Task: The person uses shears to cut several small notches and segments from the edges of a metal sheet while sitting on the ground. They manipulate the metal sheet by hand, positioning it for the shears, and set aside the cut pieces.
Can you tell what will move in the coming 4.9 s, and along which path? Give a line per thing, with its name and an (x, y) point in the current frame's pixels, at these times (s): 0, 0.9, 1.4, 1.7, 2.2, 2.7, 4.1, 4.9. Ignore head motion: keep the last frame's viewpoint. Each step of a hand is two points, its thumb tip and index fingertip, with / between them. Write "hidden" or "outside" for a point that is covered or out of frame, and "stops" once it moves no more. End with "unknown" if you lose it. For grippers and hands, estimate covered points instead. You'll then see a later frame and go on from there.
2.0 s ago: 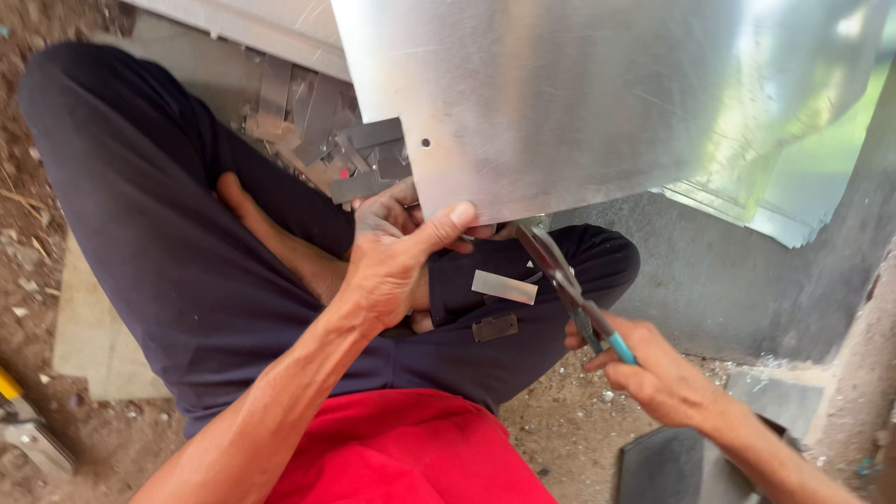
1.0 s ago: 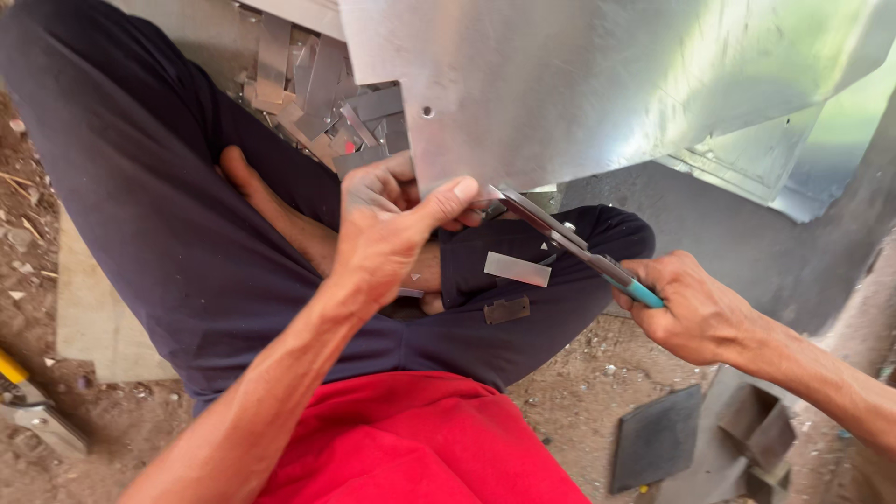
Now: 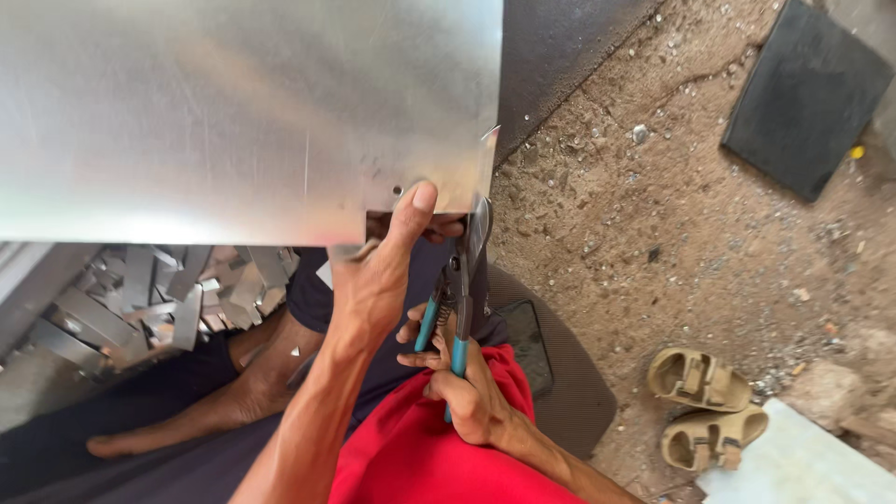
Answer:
teal-handled metal shears: (455, 287) (447, 285) (447, 265) (471, 279) (487, 270) (429, 271) (381, 365) (381, 365)
large shiny metal sheet: (259, 119) (266, 130) (264, 126) (199, 127) (194, 191) (177, 216) outside outside
left hand: (426, 193)/(434, 194) (426, 211)/(423, 202) (429, 216)/(422, 207) (378, 248)/(367, 242) (345, 268)/(337, 263) (277, 299)/(242, 259) outside outside
right hand: (439, 383)/(411, 312) (433, 359)/(419, 342) (432, 342)/(424, 333) (504, 332)/(501, 316) (522, 335)/(503, 305) (467, 328)/(445, 299) (452, 189)/(453, 190) (575, 68)/(589, 65)

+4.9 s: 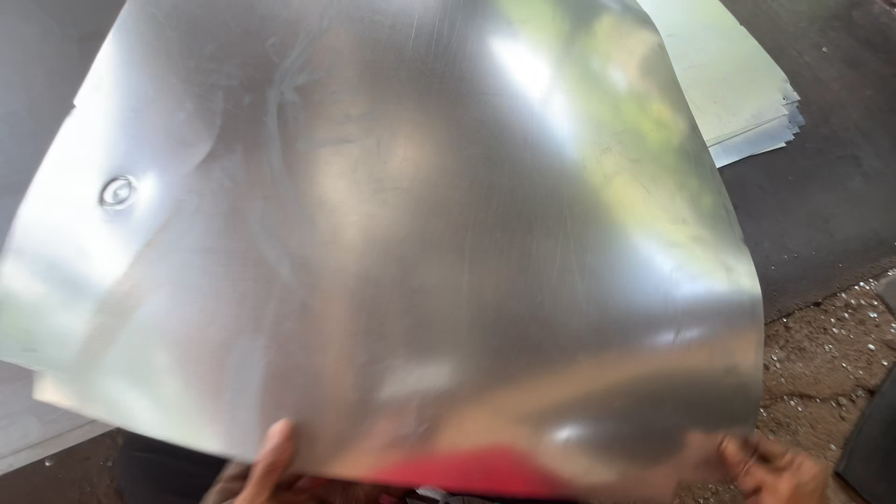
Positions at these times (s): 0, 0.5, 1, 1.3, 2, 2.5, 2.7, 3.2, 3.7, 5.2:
large shiny metal sheet: (406, 245) (553, 122) (566, 97) (646, 65) (715, 32) (703, 241) stops
large shiny metal sheet: (35, 70) (35, 70) (35, 70) (35, 70) (35, 70) (301, 204) (326, 228) (371, 336) (403, 337) (406, 367)
small dark notched metal template: (539, 476) (539, 476) (539, 476) (539, 476) (539, 476) (539, 476) (539, 476) (580, 439) (624, 400) hidden
left hand: (278, 413)/(272, 392) (361, 209)/(295, 130) (407, 142)/(397, 153) (513, 122)/(493, 129) (474, 201)/(460, 157) (435, 242)/(416, 201) (386, 311)/(360, 267) (553, 434)/(568, 348) (500, 439)/(561, 369) (512, 445)/(561, 379)
right hand: (776, 331)/(787, 331) (670, 294)/(692, 270) (659, 231)/(649, 234) (687, 185)/(694, 179) (627, 114)/(623, 136) (563, 219)/(574, 168) (531, 264)/(557, 206) (545, 498)/(529, 480) (642, 419)/(646, 402) (649, 412)/(656, 402)

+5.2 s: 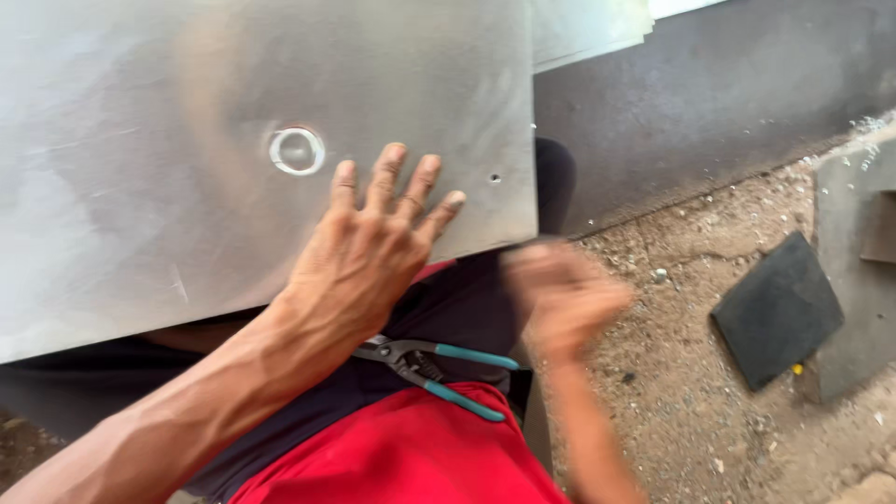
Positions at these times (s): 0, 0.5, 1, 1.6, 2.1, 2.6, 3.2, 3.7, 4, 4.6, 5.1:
teal-handled metal shears: (417, 364) (417, 364) (417, 364) (417, 364) (398, 380) (374, 393) (406, 388) (444, 356) (456, 346) (480, 309) (477, 315)
large shiny metal sheet: (252, 147) (154, 174) (164, 203) (132, 213) (135, 225) (66, 289) (66, 289) (129, 289) (163, 287) (175, 289) (190, 283)
small dark notched metal template: hidden (509, 240) (441, 203) (456, 320) (486, 277) stops
left hand: (386, 260)/(456, 190) (331, 311)/(353, 227) (330, 301)/(371, 226) (322, 300)/(354, 230) (311, 299)/(318, 289) (247, 422)/(252, 388) (413, 397)/(412, 408) (318, 362)/(279, 327) (313, 320)/(307, 302) (345, 351)/(313, 313) (341, 324)/(328, 292)
right hand: (548, 243)/(557, 235) (515, 260)/(517, 241) (438, 229)/(416, 217) (437, 339)/(420, 338) (465, 426)/(461, 368) (427, 420)/(425, 374) (462, 432)/(457, 409) (485, 420)/(479, 409) (504, 405)/(489, 394) (513, 378)/(496, 370) (513, 380)/(494, 371)

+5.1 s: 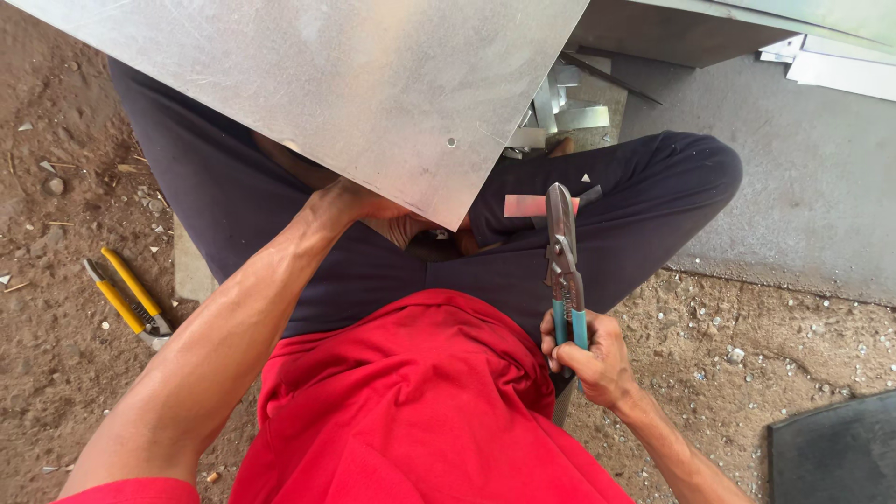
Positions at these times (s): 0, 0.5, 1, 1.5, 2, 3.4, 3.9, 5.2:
teal-handled metal shears: (564, 273) (567, 271) (552, 232) (387, 215) (385, 204) (521, 265) (533, 253) (596, 294)
large shiny metal sheet: (343, 77) (339, 56) (282, 41) (155, 23) (168, 18) (472, 38) (473, 12) outside
left hand: (438, 206)/(443, 170) (437, 185)/(438, 140) (374, 189)/(365, 155) (232, 177)/(245, 174) (220, 180)/(233, 173) (546, 179)/(543, 175) (544, 182)/(539, 188) (604, 185)/(584, 165)
right hand: (562, 349)/(547, 332) (567, 344)/(553, 324) (540, 298)/(527, 284) (428, 287)/(402, 242) (429, 260)/(425, 249) (494, 313)/(485, 295) (500, 297)/(495, 253) (552, 344)/(547, 334)

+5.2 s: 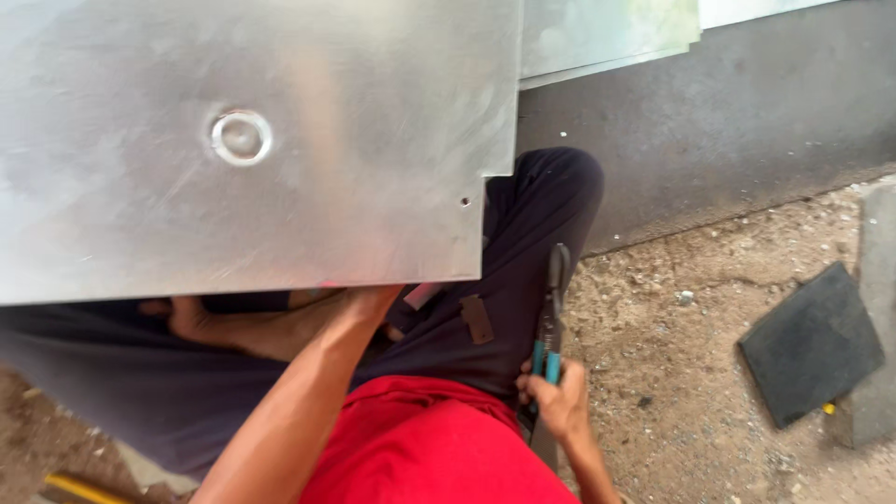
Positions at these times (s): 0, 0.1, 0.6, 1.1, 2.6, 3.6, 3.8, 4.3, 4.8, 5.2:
teal-handled metal shears: (552, 315) (558, 314) (516, 323) (541, 303) (381, 329) (398, 363) (446, 348) (470, 345) (460, 312) (491, 335)
large shiny metal sheet: (252, 147) (259, 141) (330, 128) (398, 142) (182, 228) (131, 243) (149, 235) (229, 180) (277, 178) (272, 161)
thin metal offcut strip: hidden hidden hidden hidden hidden (232, 370) hidden hidden hidden (444, 255)
left hand: (500, 236)/(478, 223) (475, 254)/(461, 235) (486, 242)/(488, 233) (549, 245)/(544, 233) (233, 370)/(220, 330) (216, 404)/(236, 363) (241, 364)/(255, 354) (376, 271)/(387, 277) (433, 252)/(435, 249) (415, 274)/(420, 269)
right hand: (532, 381)/(526, 371) (542, 381)/(534, 379) (477, 398)/(458, 340) (501, 378)/(487, 355) (424, 373)/(413, 350) (446, 402)/(446, 397) (468, 410)/(466, 406) (464, 424)/(439, 384) (452, 399)/(443, 377) (496, 404)/(494, 402)

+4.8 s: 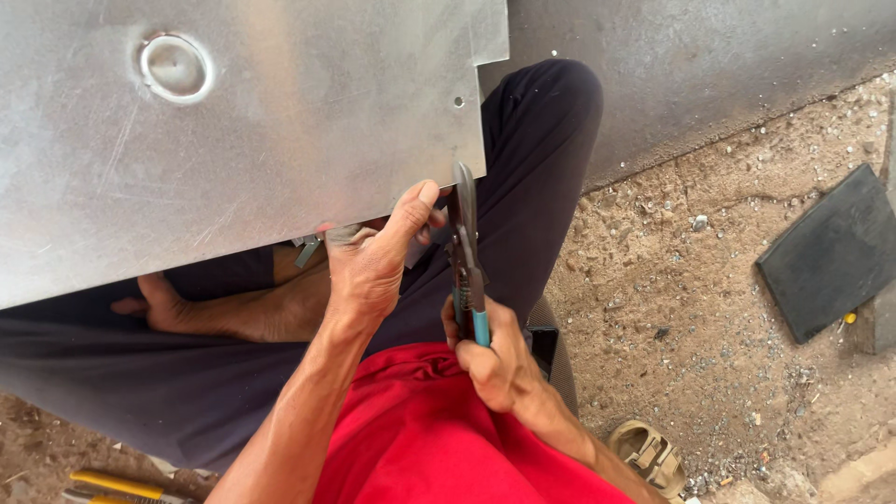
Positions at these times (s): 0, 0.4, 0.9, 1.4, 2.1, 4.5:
teal-handled metal shears: (466, 259) (502, 281) (508, 279) (516, 275) (489, 225) (402, 136)
large shiny metal sheet: (238, 126) (232, 110) (196, 114) (219, 111) (294, 105) (28, 141)
thin metal offcut strip: hidden (446, 198) (419, 230) stops
left hand: (428, 193)/(431, 190) (412, 223)/(418, 217) (427, 240)/(416, 238) (62, 235)/(86, 250) (338, 183)/(365, 181) outside
right hand: (467, 351)/(455, 329) (514, 351)/(511, 349) (524, 347)/(517, 343) (543, 340)/(537, 342) (537, 281)/(517, 263) (527, 235)/(484, 182)

